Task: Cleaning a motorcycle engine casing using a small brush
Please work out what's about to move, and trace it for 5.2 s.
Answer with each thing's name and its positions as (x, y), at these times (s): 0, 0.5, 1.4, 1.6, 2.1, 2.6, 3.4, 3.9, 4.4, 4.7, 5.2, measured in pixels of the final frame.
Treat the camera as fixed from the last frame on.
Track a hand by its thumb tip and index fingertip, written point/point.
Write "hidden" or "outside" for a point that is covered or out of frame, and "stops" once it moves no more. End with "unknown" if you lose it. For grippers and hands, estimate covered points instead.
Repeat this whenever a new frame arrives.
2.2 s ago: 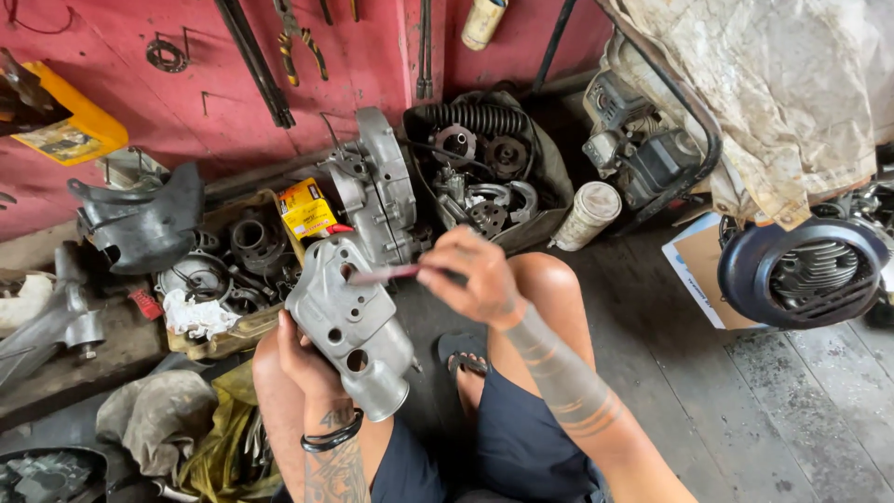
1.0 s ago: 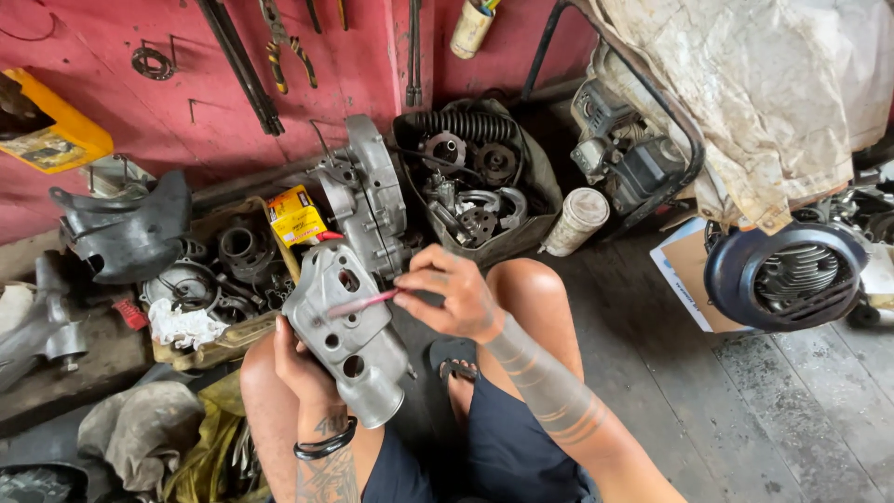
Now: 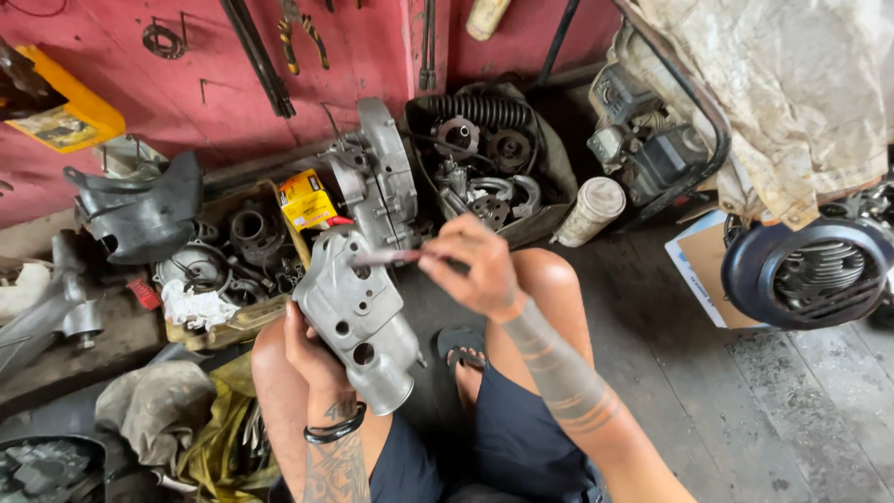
silver metal engine casing: (355, 320) (360, 320) (364, 321) (363, 325) (356, 323) (358, 327) (358, 324) (362, 322) (364, 328) (370, 336) (382, 332)
small red-handled brush: (401, 256) (387, 289) (397, 281) (415, 250) (376, 299) (401, 272) (394, 282) (385, 299) (413, 258) (401, 267) (406, 266)
left hand: (279, 306)/(327, 296) (285, 306)/(336, 295) (290, 308)/(338, 297) (288, 312)/(337, 301) (281, 311)/(328, 297) (281, 315)/(327, 298) (281, 312)/(327, 296) (284, 311)/(334, 298) (285, 312)/(334, 300) (298, 312)/(349, 310) (318, 307)/(360, 304)
right hand: (419, 269)/(421, 260) (416, 273)/(418, 268) (421, 277)/(424, 268) (425, 268)/(429, 260) (409, 282)/(411, 274) (417, 278)/(420, 270) (416, 282)/(418, 276) (411, 286)/(415, 279) (417, 274)/(420, 265) (414, 279)/(413, 270) (421, 274)/(423, 269)

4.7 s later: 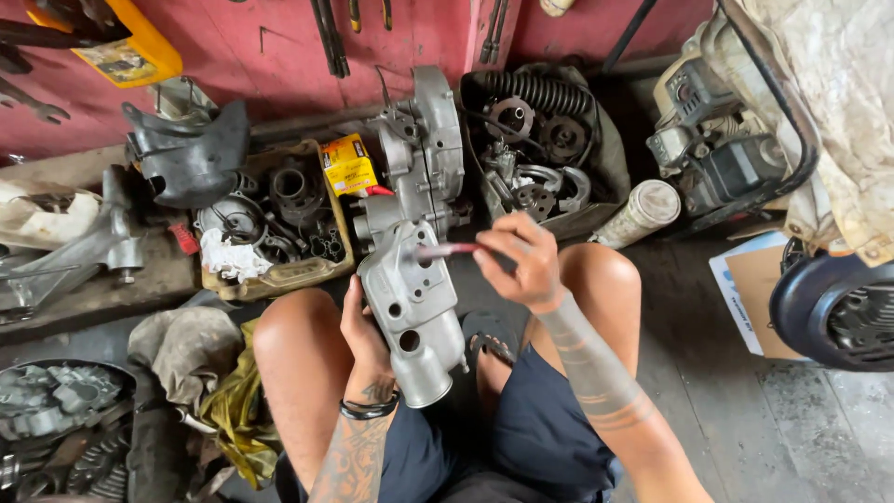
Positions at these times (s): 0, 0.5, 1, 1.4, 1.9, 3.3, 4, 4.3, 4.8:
small red-handled brush: (458, 249) (460, 247) (435, 264) (440, 235) (440, 247) (450, 241) (440, 272) (446, 261) (434, 268)
left hand: (344, 278)/(392, 282) (362, 274)/(400, 276) (355, 271)/(393, 268) (363, 269)/(386, 264) (355, 271)/(377, 264) (348, 269)/(380, 258) (354, 267)/(394, 258) (357, 270)/(390, 261) (362, 272)/(390, 261)
right hand: (470, 264)/(470, 254) (474, 258)/(476, 253) (453, 254)/(454, 248) (447, 253)/(451, 246) (452, 256)/(456, 250) (454, 258)/(459, 255) (454, 257)/(458, 253) (456, 255)/(460, 252) (451, 259)/(454, 255)

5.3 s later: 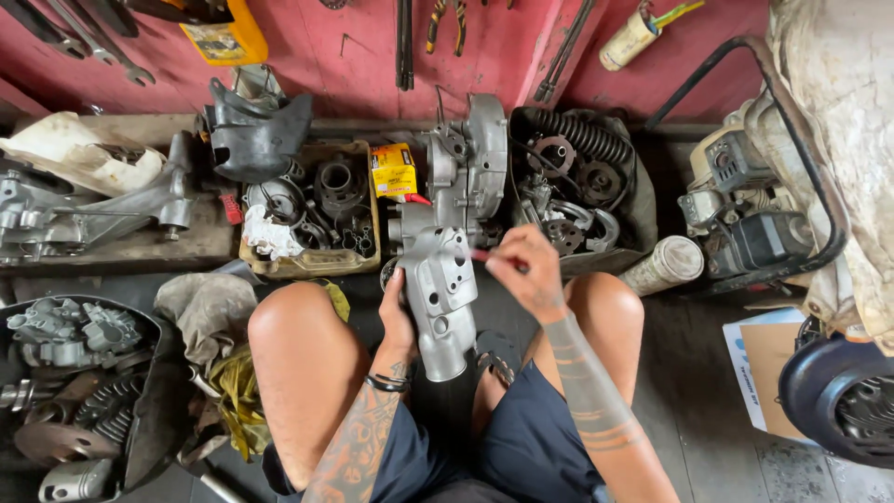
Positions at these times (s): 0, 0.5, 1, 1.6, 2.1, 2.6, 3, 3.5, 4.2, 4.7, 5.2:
small red-handled brush: (478, 254) (484, 243) (482, 248) (492, 244) (478, 257) (468, 274) (487, 253) (475, 271) (485, 258) (487, 249) (477, 280)

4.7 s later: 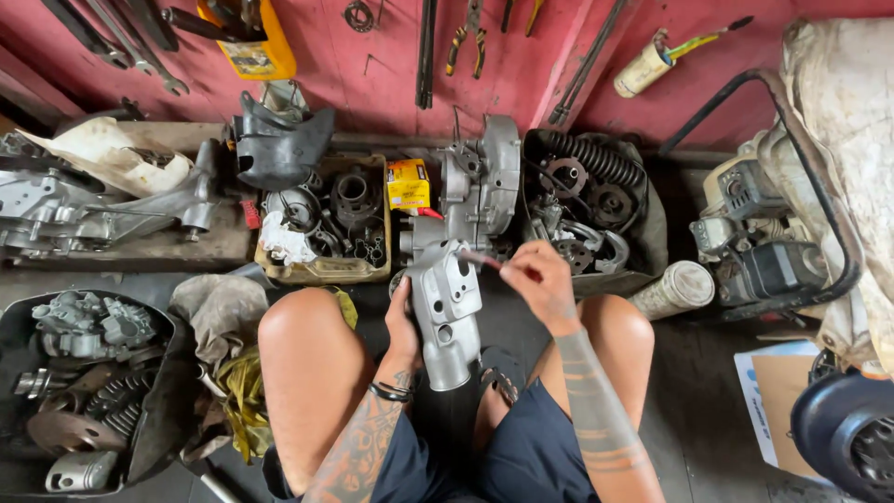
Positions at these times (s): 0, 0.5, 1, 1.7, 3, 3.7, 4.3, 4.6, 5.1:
silver metal engine casing: (446, 312) (447, 311) (446, 315) (450, 319) (460, 317) (464, 311) (466, 319) (460, 316) (453, 312)
small red-handled brush: (493, 263) (483, 293) (491, 270) (479, 294) (501, 275) (500, 258) (489, 291) stops
left hand: (401, 272)/(422, 273) (399, 269)/(423, 271) (396, 275)/(422, 276) (408, 275)/(433, 275) (415, 278)/(437, 276) (419, 272)/(446, 275) (426, 273)/(453, 276) (415, 273)/(440, 276) (412, 271)/(440, 273)

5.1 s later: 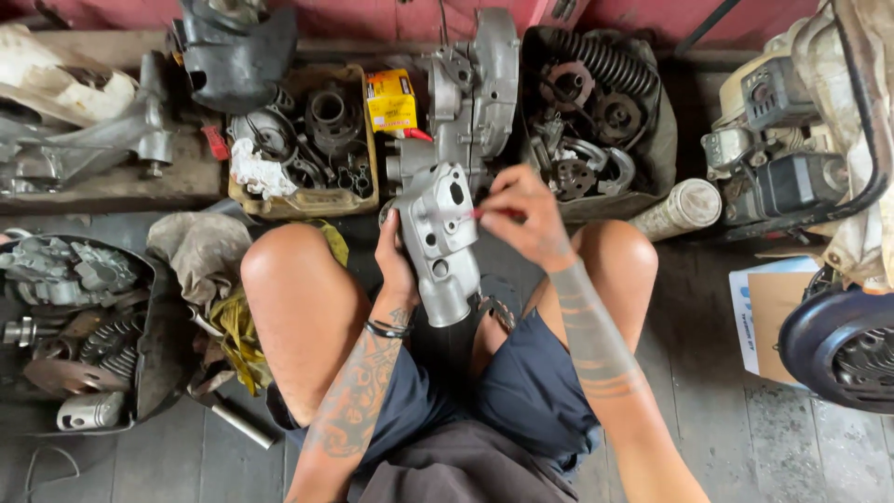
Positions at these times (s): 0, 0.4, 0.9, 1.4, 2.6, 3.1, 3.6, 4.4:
small red-handled brush: (475, 214) (486, 195) (476, 213) (472, 215) (483, 199) (462, 214) (477, 193) (487, 184)

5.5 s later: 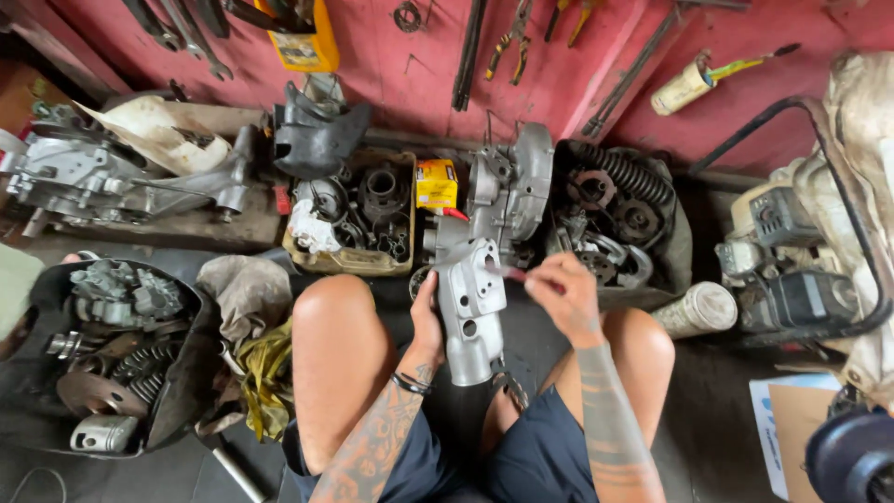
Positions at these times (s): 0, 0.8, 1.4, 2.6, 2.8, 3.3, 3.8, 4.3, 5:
small red-handled brush: (518, 275) (504, 293) (512, 285) (527, 261) (507, 280) (499, 292) (515, 274) (521, 261) (503, 290)

